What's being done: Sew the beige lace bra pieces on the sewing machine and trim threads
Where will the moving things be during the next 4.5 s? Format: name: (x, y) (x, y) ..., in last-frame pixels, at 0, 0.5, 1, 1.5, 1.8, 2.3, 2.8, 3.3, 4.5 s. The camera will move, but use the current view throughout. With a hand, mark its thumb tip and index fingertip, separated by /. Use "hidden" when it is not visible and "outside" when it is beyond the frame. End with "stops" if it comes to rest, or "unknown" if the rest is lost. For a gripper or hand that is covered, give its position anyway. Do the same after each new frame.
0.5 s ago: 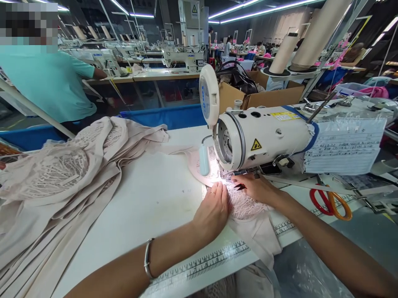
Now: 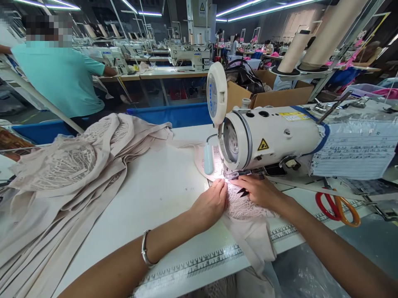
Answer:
beige lace bra: (231, 195) (226, 197) (229, 208) (223, 209) (220, 204) (218, 205) (217, 202) (219, 199) (205, 188)
left hand: (225, 196)/(230, 184) (219, 188)/(227, 183) (223, 193)/(229, 191) (225, 195)/(230, 197) (222, 189)/(224, 192) (220, 189)/(223, 193) (223, 190)/(223, 193) (223, 190)/(223, 192) (192, 174)/(191, 180)
right hand: (249, 188)/(229, 183) (244, 189)/(228, 184) (243, 189)/(228, 184) (248, 187)/(235, 191) (247, 186)/(231, 188) (247, 188)/(228, 187) (247, 189)/(231, 190) (247, 189)/(231, 191) (249, 190)/(234, 192)

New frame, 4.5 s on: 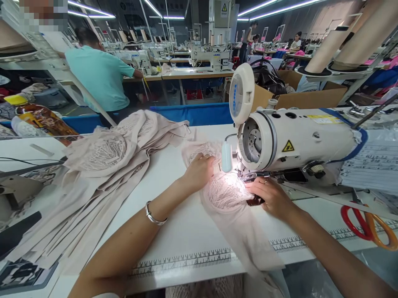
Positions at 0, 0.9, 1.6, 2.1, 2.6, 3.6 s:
left hand: (207, 171)/(206, 176) (210, 188)/(211, 180) (209, 187)/(210, 179) (209, 179)/(206, 177) (209, 172)/(208, 176) (214, 177)/(211, 179)

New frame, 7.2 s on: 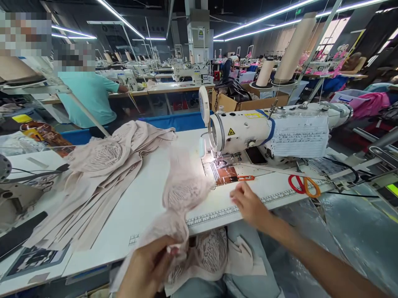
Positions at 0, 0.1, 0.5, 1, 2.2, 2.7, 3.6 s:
beige lace bra: (177, 209) (194, 235) (228, 283) (240, 268) outside outside outside
left hand: (178, 244)/(179, 250) (189, 276)/(188, 288) (204, 280)/(199, 285) outside outside outside outside
right hand: (233, 197)/(229, 199) (218, 266)/(211, 228) outside (247, 263)/(245, 257) outside (242, 278)/(259, 287) (244, 284)/(255, 296)

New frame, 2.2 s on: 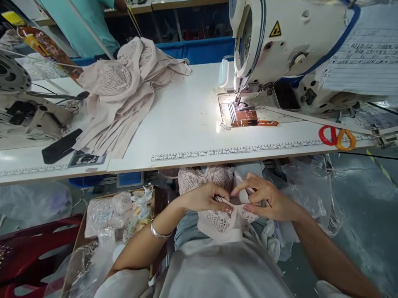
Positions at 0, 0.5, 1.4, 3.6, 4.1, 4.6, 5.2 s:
beige lace bra: (231, 219) (234, 217) (235, 220) (235, 171) (243, 180) (236, 192) (232, 196)
left hand: (238, 213)/(230, 212) (238, 217)/(235, 210) (240, 223)/(224, 210) (249, 179)/(241, 169) (237, 183)/(229, 185) (235, 179)/(230, 185) (236, 178)/(237, 184)
right hand: (243, 206)/(265, 211) (247, 192)/(258, 202) (247, 196)/(254, 206) unknown

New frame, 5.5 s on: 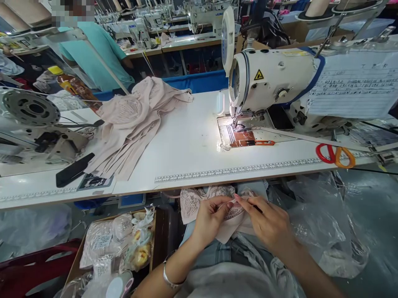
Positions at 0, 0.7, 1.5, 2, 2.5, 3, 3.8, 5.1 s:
beige lace bra: (233, 220) (234, 221) (238, 222) (234, 224) (234, 223) (236, 226) (241, 217) (240, 218)
left hand: (236, 201)/(239, 205) (238, 204)/(239, 209) (235, 203)/(226, 218) (237, 201)/(237, 214) (235, 201)/(232, 214) (236, 200)/(233, 214) (243, 204)/(241, 212) (243, 202)/(244, 208)
right hand: (252, 204)/(234, 193) (245, 206)/(232, 192) (281, 177)/(281, 188) (247, 195)/(246, 207) (240, 201)/(243, 211) (254, 194)/(258, 206) (255, 204)/(242, 190) (256, 205)/(238, 195)

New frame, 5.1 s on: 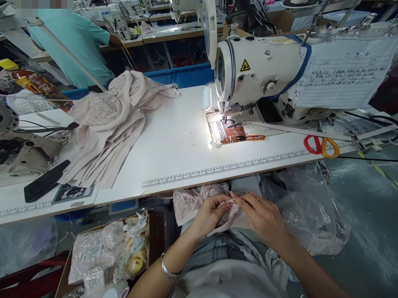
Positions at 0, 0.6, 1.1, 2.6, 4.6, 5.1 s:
beige lace bra: (234, 217) (234, 216) (229, 220) (229, 223) (255, 223) hidden
left hand: (235, 201)/(238, 206) (231, 201)/(222, 213) (233, 203)/(233, 211) (238, 204)/(235, 214) unknown
right hand: (249, 202)/(231, 194) (272, 175)/(273, 188) (246, 200)/(229, 194) (239, 205)/(223, 196) (257, 202)/(257, 199) unknown

